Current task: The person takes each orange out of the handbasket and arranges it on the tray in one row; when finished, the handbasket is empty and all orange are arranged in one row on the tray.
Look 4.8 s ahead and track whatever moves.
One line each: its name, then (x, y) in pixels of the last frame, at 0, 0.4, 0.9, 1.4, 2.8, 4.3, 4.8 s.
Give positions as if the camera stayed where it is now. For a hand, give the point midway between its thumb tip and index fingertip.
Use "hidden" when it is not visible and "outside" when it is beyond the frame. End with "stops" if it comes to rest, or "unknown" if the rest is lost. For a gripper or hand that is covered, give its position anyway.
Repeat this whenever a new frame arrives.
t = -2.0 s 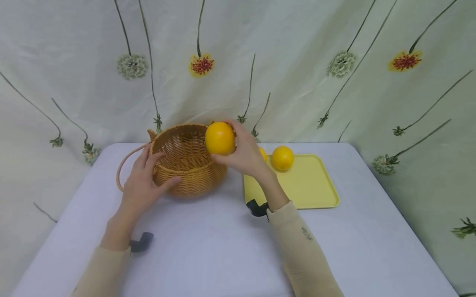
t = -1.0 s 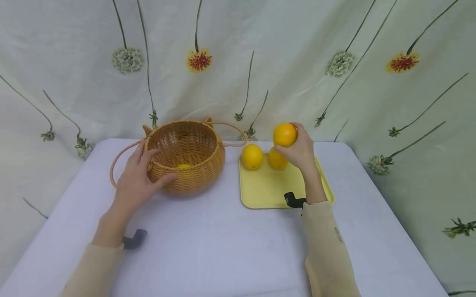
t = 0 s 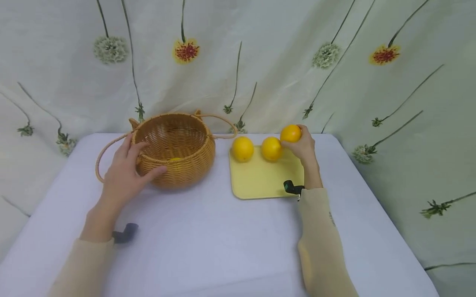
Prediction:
deep-colored orange: (291, 134) (292, 134) (291, 147) (286, 145) (284, 146) (290, 147) (290, 147)
right hand: (280, 134) (281, 134) (279, 146) (274, 146) (276, 145) (275, 127) (257, 128)

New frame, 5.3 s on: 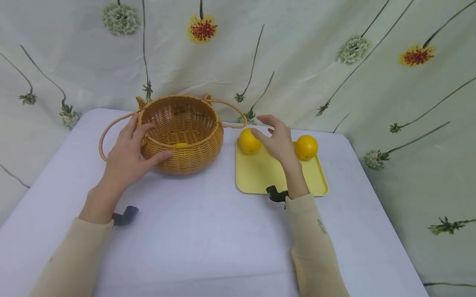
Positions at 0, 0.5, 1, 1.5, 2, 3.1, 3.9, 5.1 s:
yellowish orange: (181, 146) (181, 146) (181, 146) (181, 146) (181, 146) (176, 138) (197, 113) (260, 122)
right hand: (246, 124) (225, 121) (197, 113) (175, 127) (173, 142) (169, 138) (187, 109) (251, 119)

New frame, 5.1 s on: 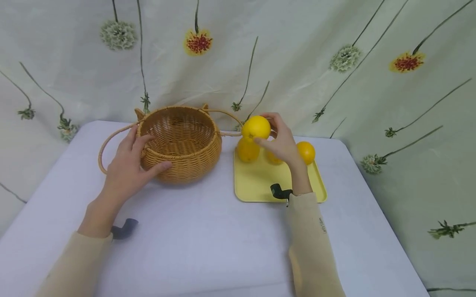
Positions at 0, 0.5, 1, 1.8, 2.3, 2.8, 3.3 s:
deep-colored orange: (305, 153) (305, 153) (305, 153) (305, 153) (298, 153) (290, 153) (291, 153)
yellowish orange: (257, 130) (297, 130) (316, 137) (331, 147) (319, 152) (311, 154) (312, 157)
right hand: (248, 127) (289, 127) (312, 133) (324, 144) (311, 147) (307, 148) (306, 129)

